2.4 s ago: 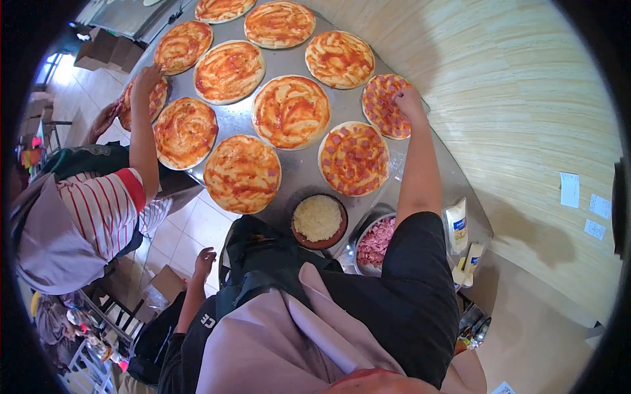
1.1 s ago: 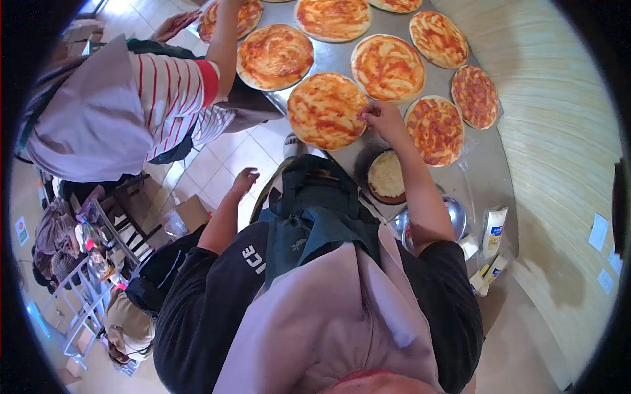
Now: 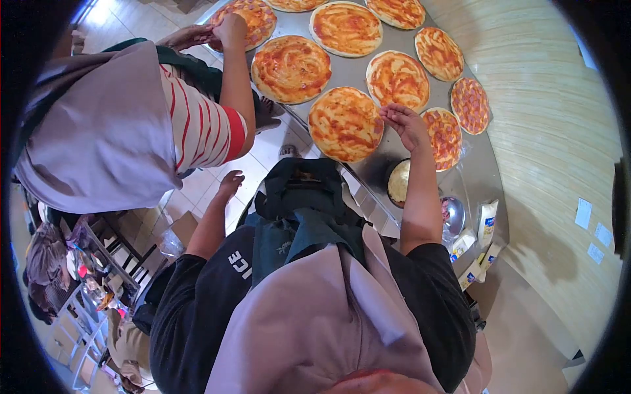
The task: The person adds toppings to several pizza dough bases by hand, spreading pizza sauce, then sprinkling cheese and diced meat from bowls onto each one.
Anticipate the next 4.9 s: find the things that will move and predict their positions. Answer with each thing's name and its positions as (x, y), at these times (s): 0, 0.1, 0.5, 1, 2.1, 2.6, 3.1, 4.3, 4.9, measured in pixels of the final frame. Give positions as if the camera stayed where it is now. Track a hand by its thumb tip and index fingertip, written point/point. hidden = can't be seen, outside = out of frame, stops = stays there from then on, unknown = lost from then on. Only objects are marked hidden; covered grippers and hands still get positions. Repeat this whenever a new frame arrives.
handful of diced pink meat: (385, 113) (384, 113) (383, 109) (377, 101) (361, 90) (347, 88) (342, 89) (326, 102) (325, 108)
left hand: (244, 177)/(241, 172) (242, 178)/(239, 174) (230, 187)/(227, 183) (227, 181)/(226, 177) (226, 186)/(224, 182) (224, 192)/(222, 189) (224, 191)/(222, 188) (226, 190)/(223, 186) (224, 198)/(222, 195)
right hand: (395, 111)/(391, 106) (392, 111)/(389, 105) (383, 106)/(382, 104) (377, 98)/(377, 98) (358, 85)/(359, 82) (346, 88)/(347, 85) (342, 88)/(342, 84) (323, 96)/(323, 94) (325, 103)/(322, 101)

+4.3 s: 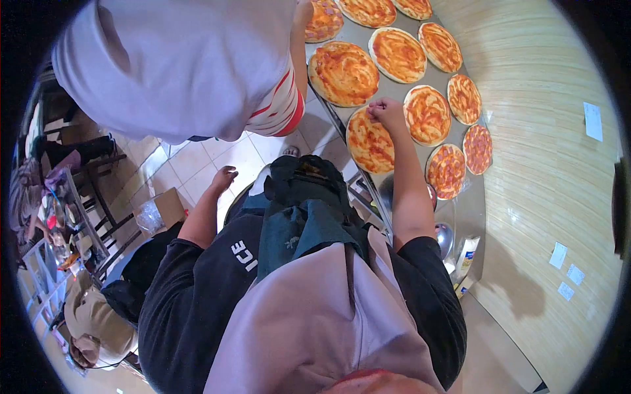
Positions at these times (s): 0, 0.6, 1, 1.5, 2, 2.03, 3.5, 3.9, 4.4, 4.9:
handful of diced pink meat: (372, 114) (372, 119) (363, 121) (357, 135) (373, 146) (374, 147) (385, 169) (381, 169) (391, 177) (386, 167)
right hand: (371, 108)/(370, 106) (374, 115)/(370, 112) (364, 121)/(369, 117) (358, 135)/(361, 132) (376, 142)/(374, 139) (375, 143)/(374, 139) (390, 165)/(388, 161) (377, 169)/(380, 167) (395, 180)/(397, 173) (389, 169)/(391, 168)

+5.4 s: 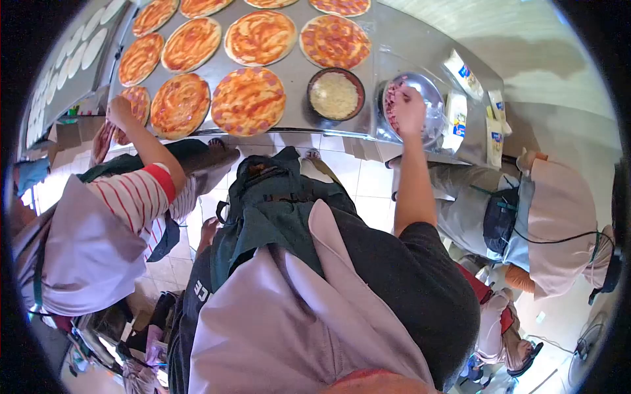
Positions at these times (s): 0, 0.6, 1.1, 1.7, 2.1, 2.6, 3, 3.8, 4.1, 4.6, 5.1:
handful of diced pink meat: hidden (409, 121) (426, 110) (276, 98) (271, 105) (268, 96) (264, 87) (262, 90) (261, 79) (257, 77) (245, 78)
left hand: (218, 219)/(218, 216) (242, 208)/(239, 203) (265, 213)/(261, 210) (278, 236)/(275, 236) (283, 242)/(281, 241) (274, 234)/(271, 233) (275, 240)/(273, 240) stops
right hand: (401, 93)/(402, 88) (407, 122)/(411, 121) (422, 96)/(417, 92) (275, 107)/(277, 103) (276, 112)/(276, 106) (268, 100)/(266, 98) (260, 86)/(259, 86) (259, 93)/(261, 87) (253, 76)/(253, 76) (252, 74)/(249, 75) (249, 83)/(246, 83)

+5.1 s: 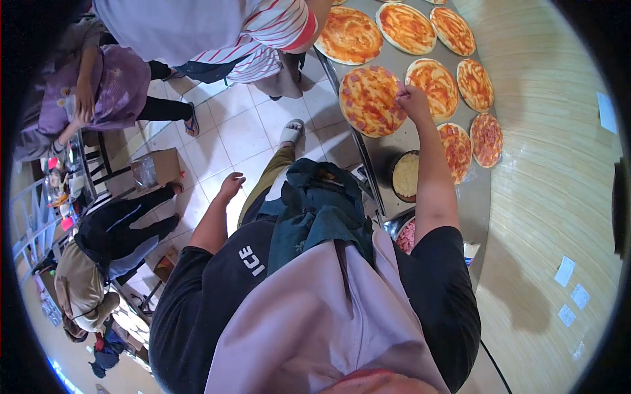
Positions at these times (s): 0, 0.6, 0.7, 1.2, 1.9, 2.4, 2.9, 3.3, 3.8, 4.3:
handful of diced pink meat: (401, 94) (400, 94) (400, 94) (402, 96) (397, 88) (397, 83) (382, 75) (387, 75) (372, 78) (361, 80)
left hand: (245, 178)/(243, 174) (244, 178)/(242, 175) (245, 177)/(242, 174) (249, 171)/(247, 167) (244, 163)/(241, 160) (242, 157)/(239, 154) (243, 152)/(241, 150) (242, 158)/(239, 156) (243, 157)/(240, 154) (241, 163)/(239, 160)
right hand: (398, 99)/(397, 96) (397, 93)/(400, 94) (398, 92)/(403, 93) (409, 94)/(404, 89) (396, 86)/(392, 82) (400, 78)/(398, 76) (379, 74)/(379, 74) (387, 70)/(385, 68) (374, 77)/(375, 74) (361, 78)/(362, 77)

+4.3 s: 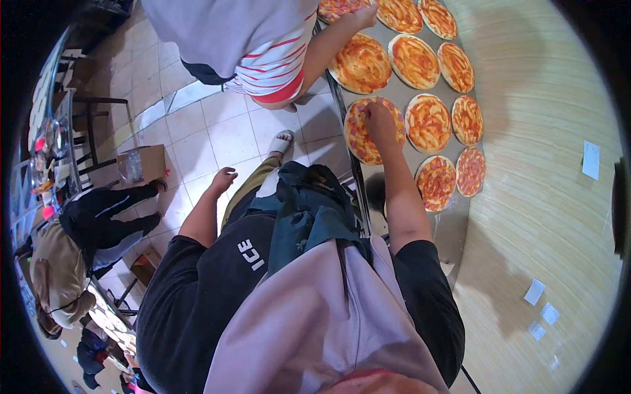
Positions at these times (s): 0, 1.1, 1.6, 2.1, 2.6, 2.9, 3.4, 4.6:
handful of diced pink meat: (369, 112) (376, 130) (380, 142) (383, 142) (375, 139) (388, 140) (389, 126) hidden
left hand: (237, 174)/(234, 171) (238, 173)/(235, 170) (239, 174)/(236, 170) (236, 177)/(234, 173) (234, 177)/(231, 174) (234, 179)/(231, 175) (235, 174)/(233, 170) (272, 163)/(270, 155)
right hand: (369, 111)/(370, 110) (380, 131)/(380, 127) (376, 139)/(378, 138) (382, 137)/(381, 133) (378, 141)/(377, 137) (388, 142)/(386, 135) (386, 128)/(387, 123) (402, 260)/(408, 261)

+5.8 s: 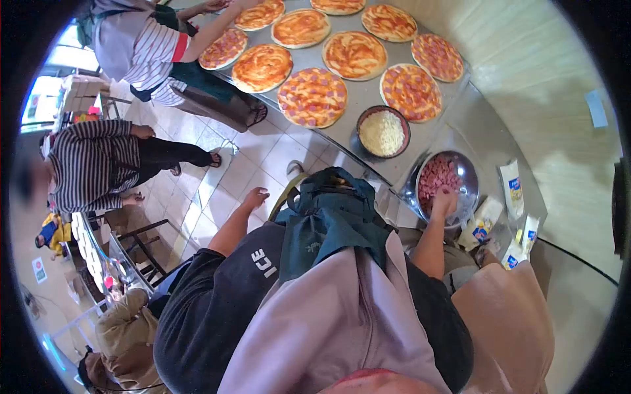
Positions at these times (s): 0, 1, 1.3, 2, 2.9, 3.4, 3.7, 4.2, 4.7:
handful of diced pink meat: (444, 193) (317, 93) (314, 94) (326, 90) (308, 85) (311, 78) (308, 79) (322, 75) (323, 80)
left hand: (268, 194)/(265, 190) (247, 194)/(246, 193) (244, 196)/(243, 194) (246, 188)/(246, 187) (240, 187)/(240, 187) (238, 192)/(237, 191) (238, 195)/(238, 195) (236, 190)/(236, 190) (234, 187)/(233, 186)
right hand: (441, 189)/(445, 189) (313, 86)/(312, 85) (312, 91)/(310, 91) (322, 88)/(323, 88) (304, 83)/(305, 82) (309, 76)/(309, 75) (305, 81)/(306, 80) (319, 69)/(320, 69) (321, 80)/(321, 79)

